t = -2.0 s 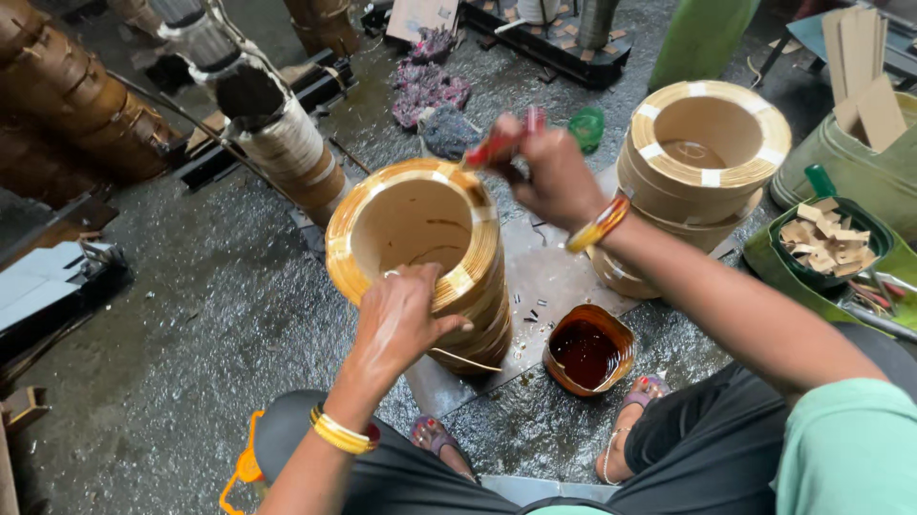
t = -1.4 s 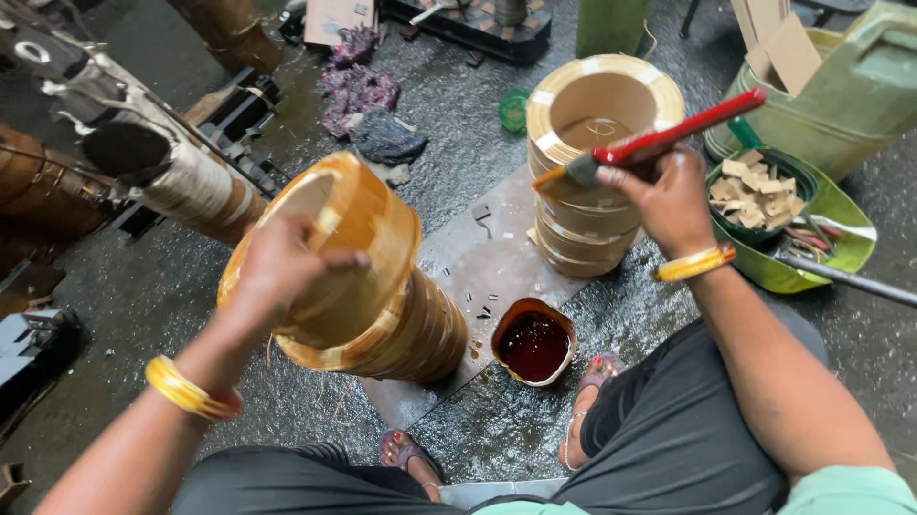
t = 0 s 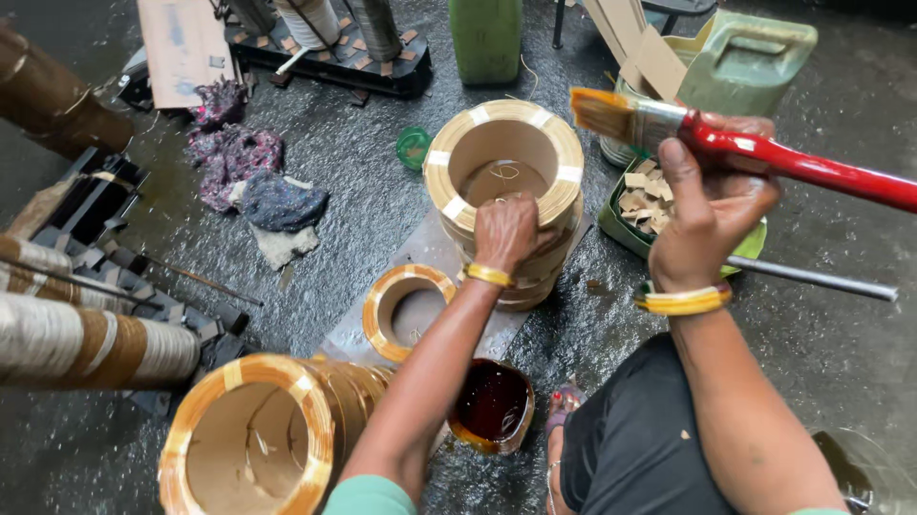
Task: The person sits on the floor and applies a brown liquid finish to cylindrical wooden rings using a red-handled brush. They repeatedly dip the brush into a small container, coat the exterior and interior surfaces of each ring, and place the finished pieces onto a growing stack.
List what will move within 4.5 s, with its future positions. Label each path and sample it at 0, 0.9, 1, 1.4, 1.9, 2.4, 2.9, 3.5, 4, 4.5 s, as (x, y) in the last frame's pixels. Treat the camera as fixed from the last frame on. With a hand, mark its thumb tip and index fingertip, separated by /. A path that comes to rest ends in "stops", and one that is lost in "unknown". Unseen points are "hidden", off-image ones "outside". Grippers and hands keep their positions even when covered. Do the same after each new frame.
red-handled paintbrush: (745, 147) (485, 380) (482, 391) (538, 362) (315, 369) outside (156, 316) (216, 321) (320, 477) (484, 387)
tan cylindrical ring: (504, 172) outside outside (135, 497) (198, 432) (205, 425) (206, 420) (207, 427) (213, 417) (150, 479)
left hand: (560, 234)/(521, 210) outside outside (87, 511)/(158, 465) (112, 477)/(146, 453) (106, 481)/(131, 459) (115, 479)/(140, 459) (103, 467)/(158, 433) (31, 381)/(144, 319) outside/(163, 414)
right hand: (664, 140)/(712, 128) (478, 374)/(475, 371) (475, 380)/(475, 379) (519, 362)/(523, 357) (292, 412)/(293, 383) outside (159, 377)/(121, 368) (225, 388)/(197, 372) (295, 465)/(252, 486) (479, 388)/(472, 370)

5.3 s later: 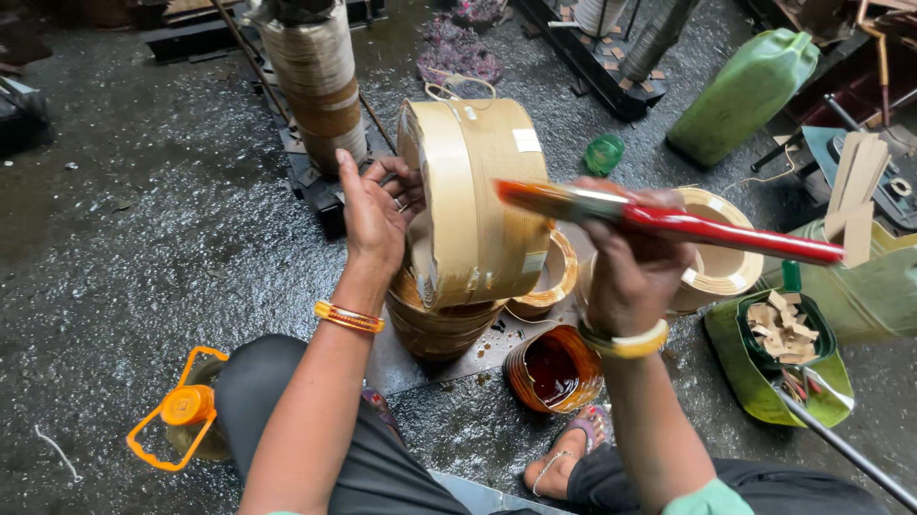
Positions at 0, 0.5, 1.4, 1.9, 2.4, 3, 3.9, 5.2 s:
red-handled paintbrush: (662, 220) (503, 403) (576, 387) (627, 132) (536, 323) (560, 364) (630, 392) (531, 38)
left hand: (337, 156)/(398, 176) (331, 159)/(391, 179) (413, 97)/(497, 105) (395, 165)/(485, 161) (396, 169)/(481, 173) (406, 95)/(490, 97) (358, 164)/(451, 151) (354, 156)/(417, 173)
right hand: (597, 236)/(633, 213) (495, 387)/(481, 363) (551, 350)/(546, 339) (560, 153)/(558, 131) (501, 289)/(499, 270) (543, 341)/(543, 327) (607, 380)/(609, 382) (499, 92)/(503, 60)

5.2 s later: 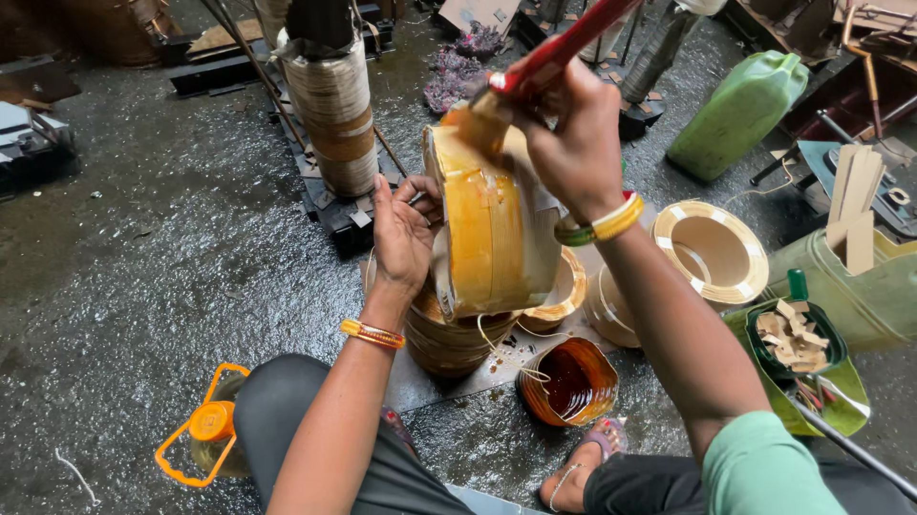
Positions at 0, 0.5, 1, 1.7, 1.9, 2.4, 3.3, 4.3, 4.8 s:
red-handled paintbrush: (537, 69) (583, 401) (533, 32) (581, 121) (520, 360) (575, 218) (562, 385) (526, 177) (583, 285)
tan cylindrical ring: (490, 217) (485, 221) (484, 218) (482, 221) (488, 219) (481, 219) (445, 220) (451, 221) (455, 219)
left hand: (372, 178)/(431, 193) (387, 183)/(448, 179) (416, 124)/(494, 128) (415, 193)/(485, 183) (414, 187)/(487, 183) (414, 193)/(483, 182) (346, 184)/(381, 172) (357, 191)/(386, 177) (359, 191)/(387, 175)
right hand: (509, 117)/(513, 89) (553, 359)/(545, 345) (519, 84)/(528, 59) (537, 157)/(538, 136) (508, 304)/(506, 292) (533, 233)/(527, 209) (564, 387)/(561, 367) (498, 208)/(504, 189) (561, 299)/(553, 277)

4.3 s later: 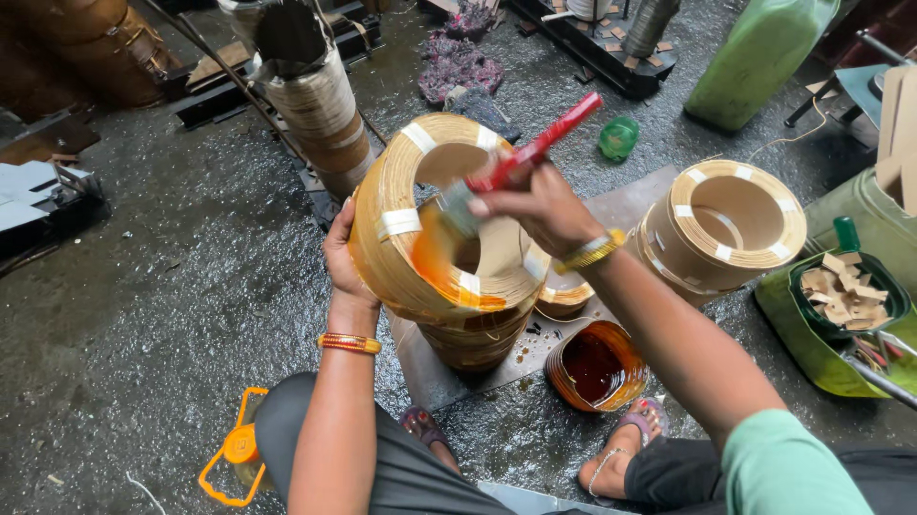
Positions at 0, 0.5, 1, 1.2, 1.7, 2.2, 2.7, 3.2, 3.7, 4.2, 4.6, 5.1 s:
red-handled paintbrush: (509, 169) (578, 280) (524, 150) (608, 129) (607, 334) (760, 228) (403, 186) (445, 199) (587, 138) (513, 89) (740, 226) (906, 229)
tan cylindrical ring: (449, 219) (452, 217) (452, 220) (451, 221) (443, 216) (465, 224) (465, 235) (465, 235) (465, 235) (465, 235) (451, 230) (574, 164)
left hand: (346, 204)/(374, 185) (348, 204)/(375, 184) (347, 204)/(374, 185) (347, 206)/(374, 186) (373, 206)/(397, 183) (528, 312)/(511, 263) (224, 195)/(225, 188) (287, 193)/(292, 187) (295, 204)/(300, 198) (511, 304)/(475, 253) (524, 304)/(487, 274) (622, 113)/(584, 126)
right hand: (483, 206)/(488, 184) (556, 296)/(544, 275) (492, 161)/(504, 147) (560, 163)/(575, 144) (570, 344)/(587, 330) (687, 223)/(723, 210) (419, 203)/(408, 174) (446, 248)/(408, 239) (584, 205)/(581, 196) (496, 122)/(497, 105) (700, 262)/(690, 242) (828, 233)/(848, 225)

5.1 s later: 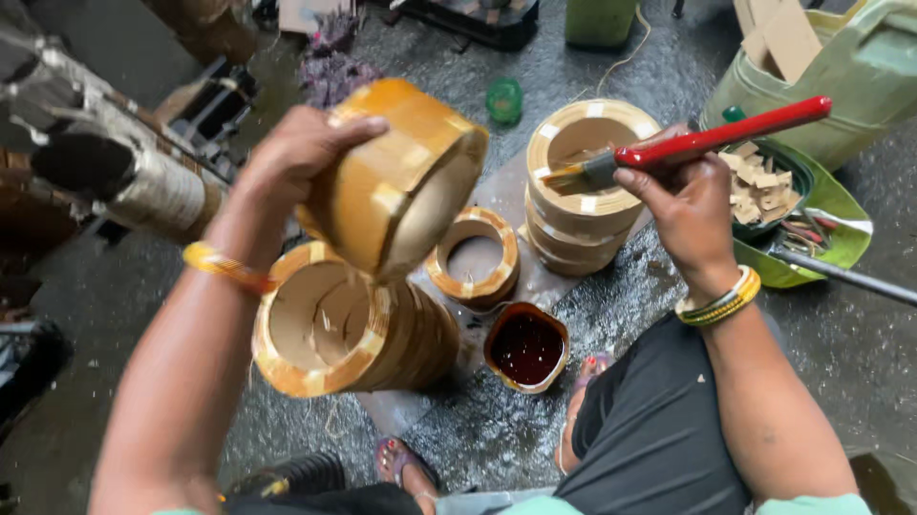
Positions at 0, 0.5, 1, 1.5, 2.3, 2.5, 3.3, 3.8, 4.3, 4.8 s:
red-handled paintbrush: (685, 146) (760, 149) (666, 147) (681, 132) (760, 137) (779, 144) (880, 122) (530, 326) (563, 327) (473, 270)
tan cylindrical ring: (394, 177) (458, 243) (453, 235) (474, 245) (474, 245) (474, 245) hidden hidden hidden hidden
tan cylindrical ring: (327, 320) (327, 320) (327, 320) (318, 301) (436, 217) (445, 217) (442, 209) stops
tan cylindrical ring: (595, 162) (595, 162) (595, 162) (595, 162) (595, 162) (595, 162) (523, 306) (294, 303) (328, 305) (351, 295)
left hand: (386, 126)/(372, 145) (491, 255)/(485, 236) (513, 273)/(470, 236) (378, 304)/(343, 295) (465, 275)/(456, 248) (490, 267)/(469, 221) (532, 257)/(526, 249) (276, 319)/(271, 312) (270, 307)/(301, 299) (215, 321)/(262, 309)
right hand: (621, 173)/(636, 159) (704, 167)/(726, 151) (637, 164)/(656, 149) (620, 160)/(634, 142) (692, 162)/(707, 146) (712, 163)/(730, 148) (795, 128)/(820, 123) (529, 326)/(528, 312) (548, 331)/(551, 324) (466, 287)/(473, 254)

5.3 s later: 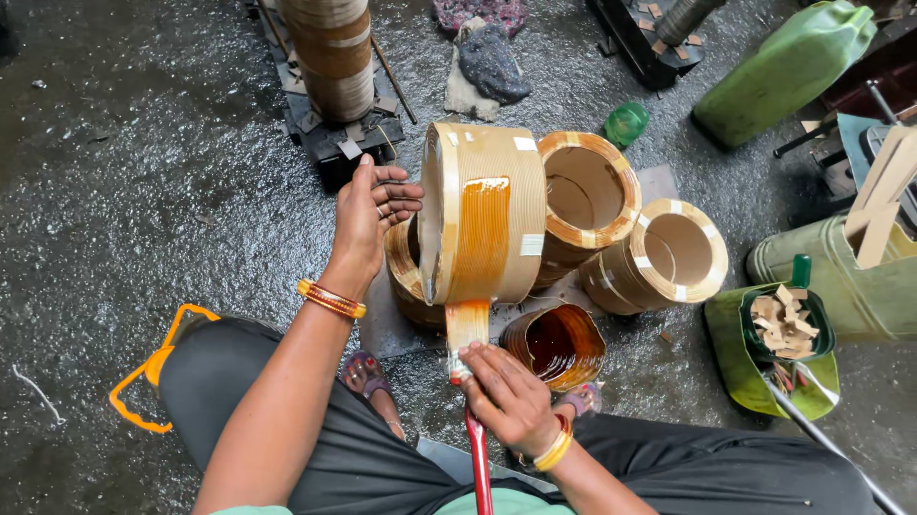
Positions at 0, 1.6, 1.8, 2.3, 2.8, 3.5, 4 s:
red-handled paintbrush: (473, 408) (560, 316) (592, 363) (570, 349) (662, 301) (524, 304) (563, 323)
left hand: (364, 158)/(400, 178) (423, 120)/(492, 134) (426, 121)/(499, 129) (432, 175)/(488, 175) (366, 156)/(408, 171) (388, 159)/(424, 177) (428, 124)/(490, 132)
right hand: (466, 376)/(470, 367) (549, 280)/(537, 263) (569, 357)/(569, 346) (553, 348)/(560, 342) (635, 302)/(656, 290) (506, 301)/(491, 282) (545, 301)/(543, 286)

